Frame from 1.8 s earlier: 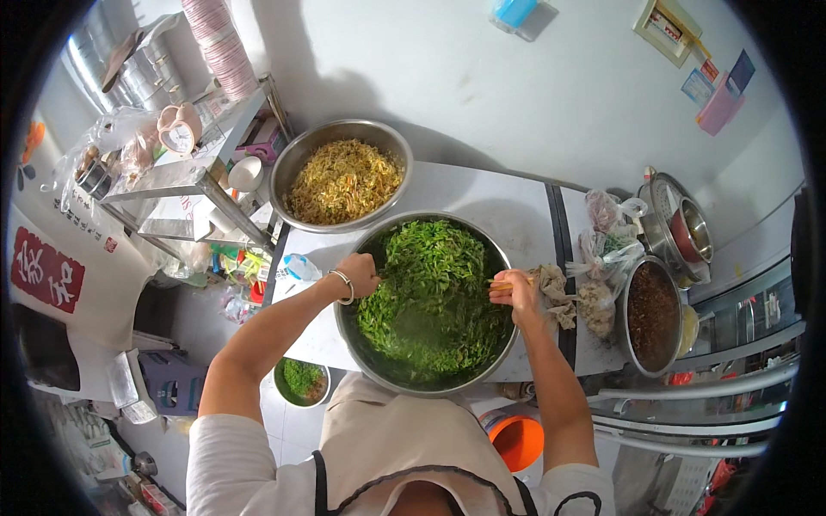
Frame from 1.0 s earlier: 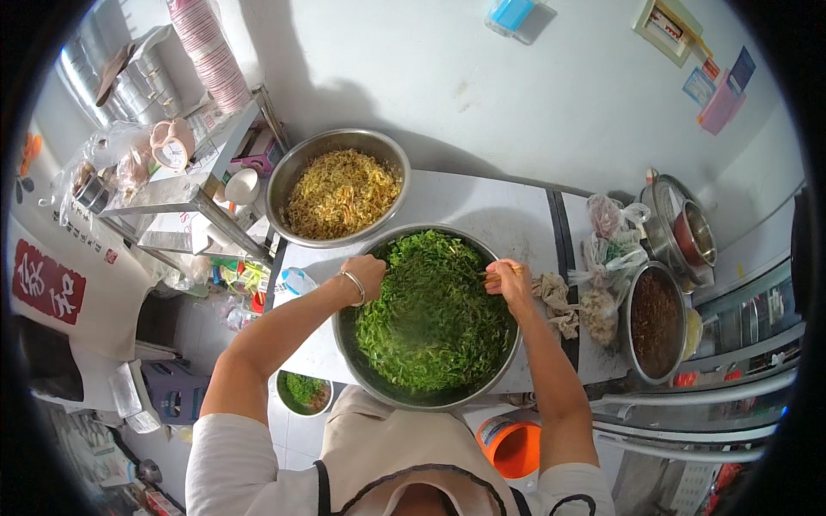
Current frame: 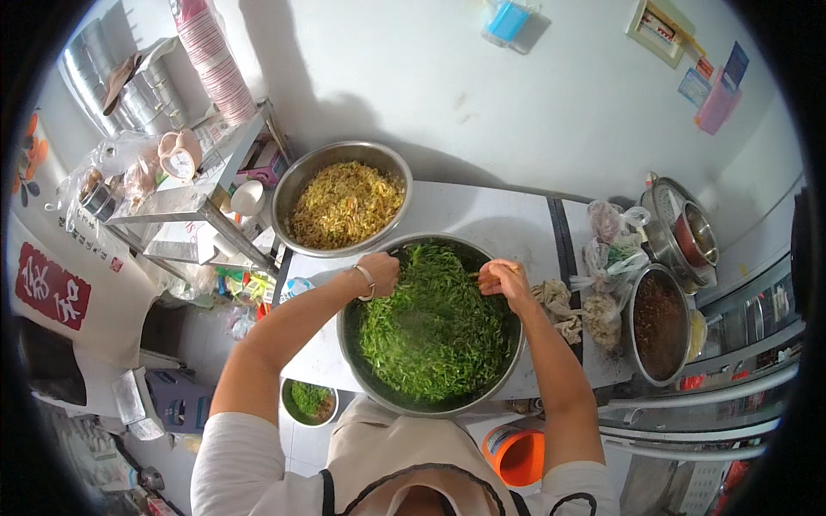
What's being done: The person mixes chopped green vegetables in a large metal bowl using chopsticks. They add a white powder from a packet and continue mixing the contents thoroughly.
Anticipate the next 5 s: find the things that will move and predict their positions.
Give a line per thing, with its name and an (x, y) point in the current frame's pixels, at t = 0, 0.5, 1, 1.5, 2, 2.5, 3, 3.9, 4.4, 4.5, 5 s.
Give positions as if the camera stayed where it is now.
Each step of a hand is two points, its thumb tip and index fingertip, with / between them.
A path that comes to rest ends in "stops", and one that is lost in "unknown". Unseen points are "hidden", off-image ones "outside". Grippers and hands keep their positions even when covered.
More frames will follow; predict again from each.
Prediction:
pair of wooden chopsticks: (494, 271) (496, 269) (512, 307) (487, 290) (502, 294) (492, 284) (508, 302) (483, 271) (513, 296) (517, 303) (489, 285)
wooden-handled spatula: hidden hidden (397, 272) (376, 282) (379, 276) (387, 283) hidden hidden (369, 281) (373, 283) (391, 291)
left hand: (390, 282)/(383, 281) (390, 274)/(382, 273) (367, 288)/(361, 284) (367, 285)/(359, 282) (359, 289)/(353, 286) (382, 288)/(366, 288) (359, 297)/(358, 290) (391, 281)/(383, 279) (354, 289)/(346, 286) (350, 296)/(348, 292) (386, 290)/(371, 291)
right hand: (490, 263)/(482, 272) (494, 263)/(491, 268) (518, 303)/(510, 308) (489, 273)/(478, 284) (515, 283)/(507, 293) (489, 273)/(481, 286) (511, 288)/(502, 300) (483, 263)/(477, 271) (518, 291)/(516, 301) (516, 296)/(513, 307) (488, 275)/(479, 286)

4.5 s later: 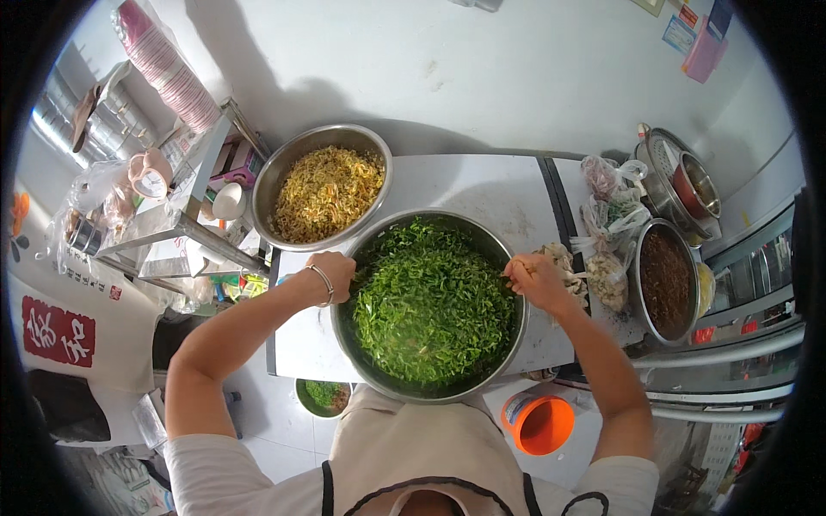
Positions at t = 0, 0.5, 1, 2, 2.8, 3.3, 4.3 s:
pair of wooden chopsticks: (515, 272) (483, 257) (513, 285) (520, 292) (492, 286) (507, 311) (501, 323)
wooden-handled spatula: (361, 270) (382, 275) (372, 279) (353, 286) (379, 283) (370, 322) (377, 323)
left hand: (340, 287)/(338, 282) (376, 275)/(362, 278) (335, 295)/(330, 289) (333, 300)/(331, 289) (370, 285)/(348, 289) (366, 321)/(358, 328) (371, 324)/(362, 329)
right hand: (514, 265)/(512, 276) (481, 246)/(472, 258) (516, 274)/(511, 288) (517, 281)/(523, 297) (498, 269)/(492, 284) (516, 290)/(507, 303) (512, 310)/(501, 319)

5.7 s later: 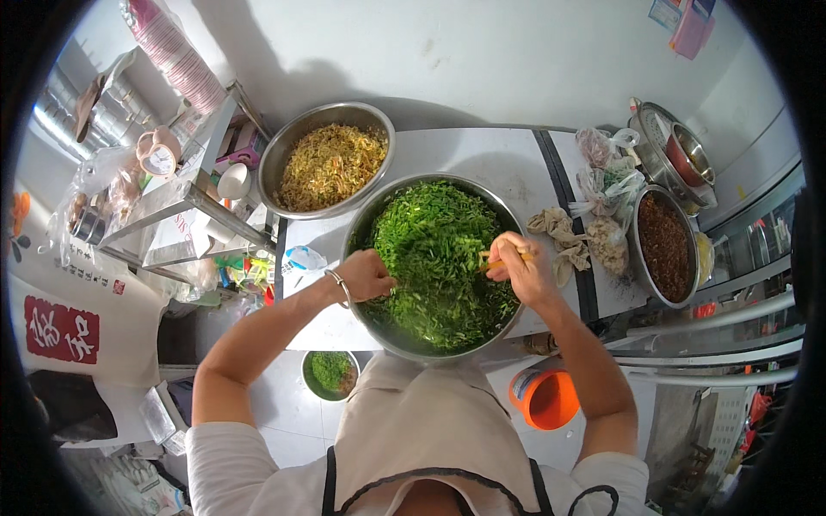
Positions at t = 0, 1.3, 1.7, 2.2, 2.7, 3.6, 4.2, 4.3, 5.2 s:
pair of wooden chopsticks: (499, 262) (509, 220) (516, 261) (507, 276) (528, 254) (498, 211) (506, 286) (501, 286) (501, 297)
wooden-handled spatula: (398, 284) (397, 229) (394, 268) (392, 305) (384, 267) (397, 227) (365, 296) (371, 304) (377, 303)
left hand: (395, 282)/(383, 288) (360, 253)/(351, 255) (342, 265)/(338, 259) (393, 304)/(385, 315) (363, 273)/(346, 272) (367, 246)/(356, 244) (355, 300)/(345, 304) (366, 307)/(358, 313) (373, 304)/(355, 303)
right hand: (503, 241)/(496, 259) (519, 201)/(514, 217) (521, 238)/(516, 252) (508, 256)/(499, 270) (521, 235)/(522, 252) (502, 186)/(497, 206) (509, 267)/(503, 281) (503, 269)/(496, 282) (509, 270)/(505, 284)

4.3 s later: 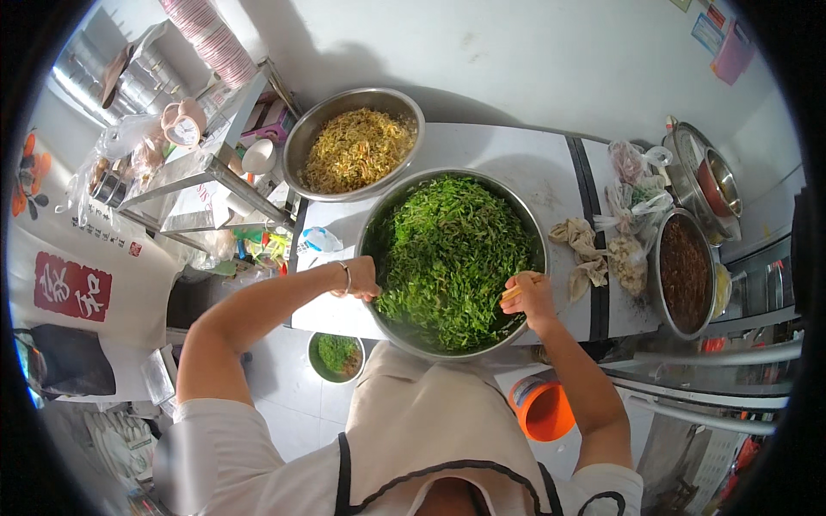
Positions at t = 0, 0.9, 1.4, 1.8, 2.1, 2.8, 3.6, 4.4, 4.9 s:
pair of wooden chopsticks: (514, 292) (512, 302) (522, 255) (523, 211) (534, 222) (528, 256) (516, 234) (509, 219) (499, 207)
wooden-handled spatula: (381, 293) (387, 293) (411, 279) (414, 215) (394, 226) (393, 241) (401, 240) (403, 226) hidden
left hand: (375, 295)/(367, 300) (382, 294)/(365, 290) (403, 279)/(391, 286) (370, 240)/(367, 239) (373, 241)/(370, 237) (375, 245)/(361, 244) (393, 240)/(377, 245) (398, 229)/(381, 230) (404, 225)/(397, 225)
right hand: (518, 274)/(509, 286) (524, 276)/(518, 290) (529, 232)/(519, 250) (527, 185)/(523, 202) (536, 216)/(537, 228) (536, 238)/(527, 250) (521, 220)/(510, 229) (513, 209)/(503, 219) (501, 201)/(495, 209)

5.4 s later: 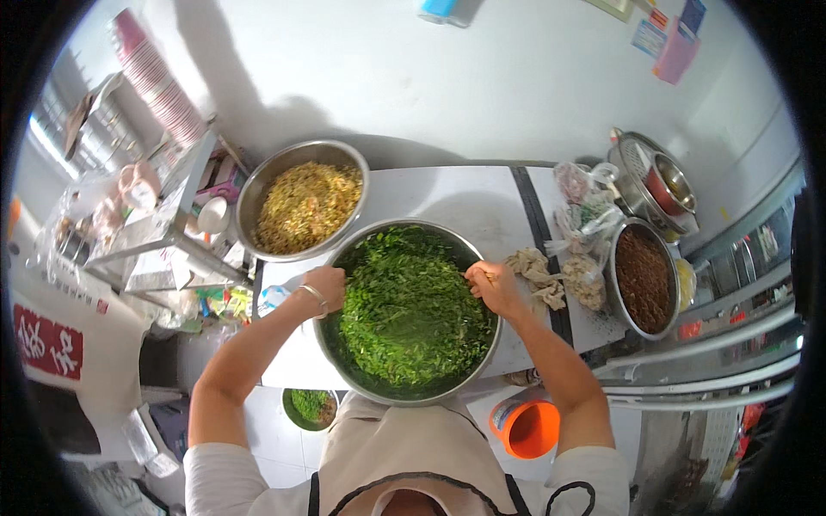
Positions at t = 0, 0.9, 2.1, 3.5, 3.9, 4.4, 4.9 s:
pair of wooden chopsticks: (478, 276) (470, 286) (451, 301) (452, 355) stops
wooden-handled spatula: hidden (352, 274) (360, 309) hidden hidden hidden hidden
blue and white seasoning packet: (272, 299) hidden hidden (302, 293) (307, 293) (294, 315) (297, 318)
left hand: (335, 293)/(331, 290) (334, 290)/(321, 293) (341, 313)/(322, 317) (277, 355)/(281, 348) (269, 313)/(266, 300) (263, 318)/(278, 312) (272, 324)/(285, 317)
right hand: (475, 271)/(470, 276) (487, 285)/(481, 289) (458, 280)/(459, 293) (309, 294)/(309, 295) (307, 294)/(308, 293) (286, 315)/(281, 309) (285, 329)/(277, 321)

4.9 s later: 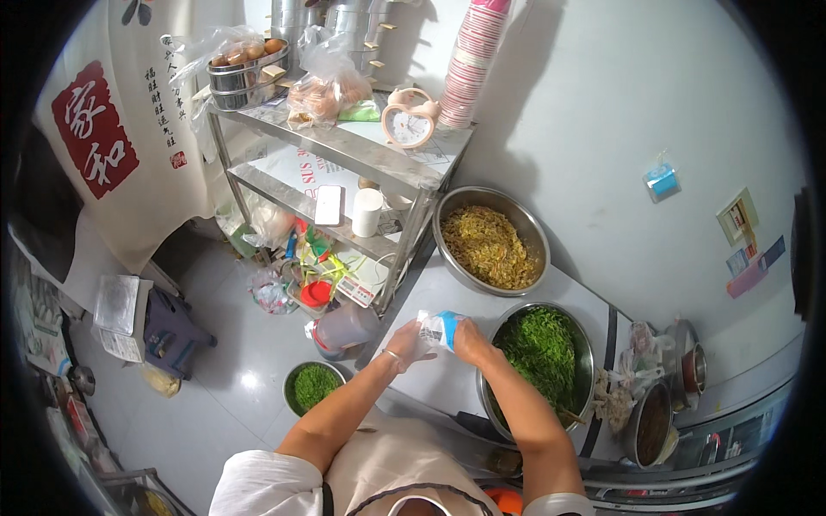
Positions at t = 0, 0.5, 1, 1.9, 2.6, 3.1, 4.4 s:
blue and white seasoning packet: (439, 330) (459, 344) (468, 338) (457, 333) (463, 331) (479, 342) (436, 324)
left hand: (421, 323)/(432, 323) (445, 340)/(456, 339) (446, 336)/(458, 333) (436, 329)/(451, 327) (441, 325)/(456, 324) (456, 332)/(471, 330) (409, 318)/(417, 316)
right hand: (444, 337)/(439, 325) (460, 347)/(457, 341) (483, 335)/(479, 330) (600, 338)/(599, 337) (587, 365)/(582, 355) (509, 350)/(501, 347) (480, 312)/(477, 308)

